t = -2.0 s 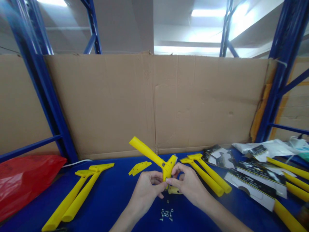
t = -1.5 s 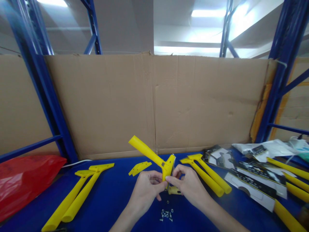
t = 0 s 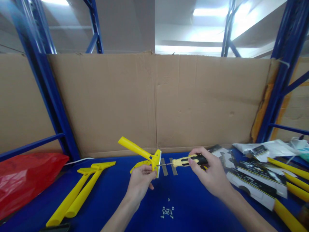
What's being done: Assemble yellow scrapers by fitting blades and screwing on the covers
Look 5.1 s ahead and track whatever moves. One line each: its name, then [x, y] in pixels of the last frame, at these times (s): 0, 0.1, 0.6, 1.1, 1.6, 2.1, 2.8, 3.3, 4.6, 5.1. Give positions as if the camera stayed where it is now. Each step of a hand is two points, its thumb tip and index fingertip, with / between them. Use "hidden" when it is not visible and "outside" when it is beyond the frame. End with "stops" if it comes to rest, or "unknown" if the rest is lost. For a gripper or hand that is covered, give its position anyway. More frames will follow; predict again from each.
yellow scraper with blade: [143, 153] [143, 154] [144, 153] [143, 152] [137, 152] [139, 153] [139, 153] [140, 154] [142, 154] [140, 151]
yellow and black screwdriver: [182, 162] [182, 163] [178, 165] [179, 165] [176, 165] [178, 163] [178, 167] [179, 166] [180, 167] [178, 165]
right hand: [191, 157]/[190, 158] [190, 158]/[189, 159] [186, 165]/[183, 158] [185, 161]/[184, 153] [185, 161]/[184, 151] [187, 158]/[187, 145] [187, 158]/[184, 146] [187, 158]/[186, 145] [187, 157]/[186, 144] [184, 162]/[179, 162]

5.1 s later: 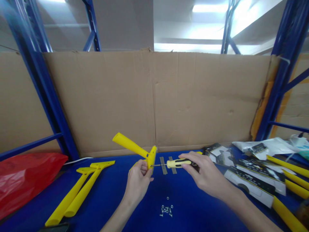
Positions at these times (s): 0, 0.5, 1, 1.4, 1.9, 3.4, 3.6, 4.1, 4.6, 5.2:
yellow scraper with blade: [139, 150] [136, 151] [139, 145] [175, 166] [187, 178] [182, 193] [183, 193] [183, 195] [155, 153] [152, 152]
yellow and black screwdriver: [177, 164] [174, 166] [179, 174] [178, 177] [178, 177] [178, 177] [178, 177] [178, 177] [178, 177] hidden
left hand: [155, 169]/[150, 168] [150, 166]/[148, 167] [142, 165]/[143, 165] [148, 167]/[153, 166] [167, 192]/[167, 192] [157, 176]/[165, 165] [158, 176]/[167, 165] [159, 181]/[169, 169] [157, 168]/[159, 165] [164, 170]/[162, 165]
right hand: [183, 161]/[178, 161] [180, 169]/[178, 166] [184, 173]/[181, 169] [183, 158]/[180, 164] [179, 174]/[176, 170] [170, 188]/[167, 185] [171, 188]/[167, 184] [169, 189]/[168, 189] [172, 202]/[171, 202] [169, 184]/[170, 191]

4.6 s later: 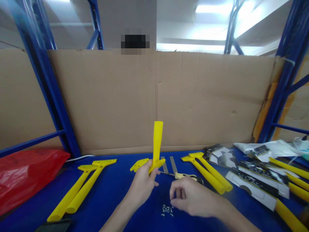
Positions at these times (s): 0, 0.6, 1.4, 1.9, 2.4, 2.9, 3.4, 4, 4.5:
yellow scraper with blade: [156, 152] [154, 151] [161, 156] [159, 156] [158, 156] [156, 157] [157, 156] [158, 155] [158, 159]
left hand: [158, 167]/[160, 164] [165, 169]/[164, 165] [172, 176]/[172, 171] [172, 176]/[172, 171] [174, 176]/[172, 174] [173, 175]/[171, 173] [173, 174]/[172, 173] [174, 177]/[171, 175] [175, 177]/[172, 177]
right hand: [173, 201]/[172, 201] [170, 183]/[171, 190] [171, 170]/[176, 174] [171, 172]/[178, 175] [170, 172]/[177, 175] [169, 172]/[175, 175] [167, 172]/[176, 175] [169, 172]/[172, 175] [169, 173]/[171, 176]

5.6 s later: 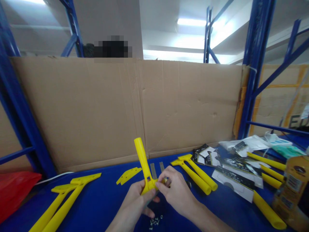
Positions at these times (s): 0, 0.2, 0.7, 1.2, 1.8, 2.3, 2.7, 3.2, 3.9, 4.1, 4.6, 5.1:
yellow scraper with blade: [145, 168] [145, 167] [146, 170] [146, 170] [145, 171] [142, 171] [137, 171] [137, 173] [134, 168] stops
yellow and black screwdriver: hidden hidden hidden hidden hidden [171, 183] [176, 158] [172, 166] [166, 174] stops
small metal screw: hidden hidden hidden hidden [158, 185] [154, 182] [150, 180] [149, 180] hidden hidden hidden hidden
left hand: [161, 186]/[160, 185] [161, 186]/[160, 185] [163, 185]/[163, 187] [163, 188]/[162, 188] [162, 187]/[162, 187] [154, 185]/[152, 184] [150, 183]/[148, 180] stops
right hand: [159, 183]/[159, 186] [158, 183]/[159, 184] [157, 182]/[160, 182] [158, 183]/[160, 182] [158, 176]/[159, 180] [182, 188]/[175, 182] [180, 153]/[180, 151] [180, 160]/[179, 158] [173, 168]/[171, 169] stops

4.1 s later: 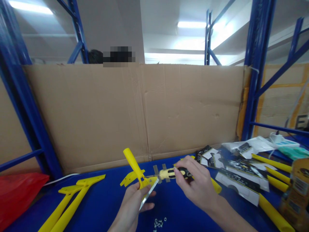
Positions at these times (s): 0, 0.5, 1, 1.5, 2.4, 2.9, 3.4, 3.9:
yellow scraper with blade: [138, 171] [137, 171] [137, 169] [134, 168] [132, 168] [134, 167] [132, 167] [135, 167]
left hand: [153, 183]/[151, 181] [153, 183]/[151, 180] [152, 183]/[151, 181] [149, 182]/[147, 179] [145, 180]/[145, 177] [146, 181]/[146, 178] [145, 180]/[145, 176] [147, 182]/[146, 177]
right hand: [178, 168]/[175, 171] [177, 168]/[175, 173] [176, 169]/[174, 172] [176, 178]/[169, 170] [173, 170]/[171, 166] [177, 160]/[176, 165] [174, 170]/[169, 161] [176, 169]/[170, 163]

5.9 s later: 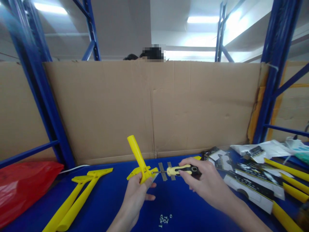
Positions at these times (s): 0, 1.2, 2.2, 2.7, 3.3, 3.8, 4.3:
yellow scraper with blade: [141, 162] [146, 160] [141, 160] [139, 159] [138, 159] [133, 160] [137, 158]
right hand: [182, 169]/[177, 169] [183, 164]/[183, 169] [182, 168]/[177, 166] [181, 167]/[177, 156] [179, 169]/[176, 157] [180, 170]/[175, 158] [181, 166]/[178, 159]

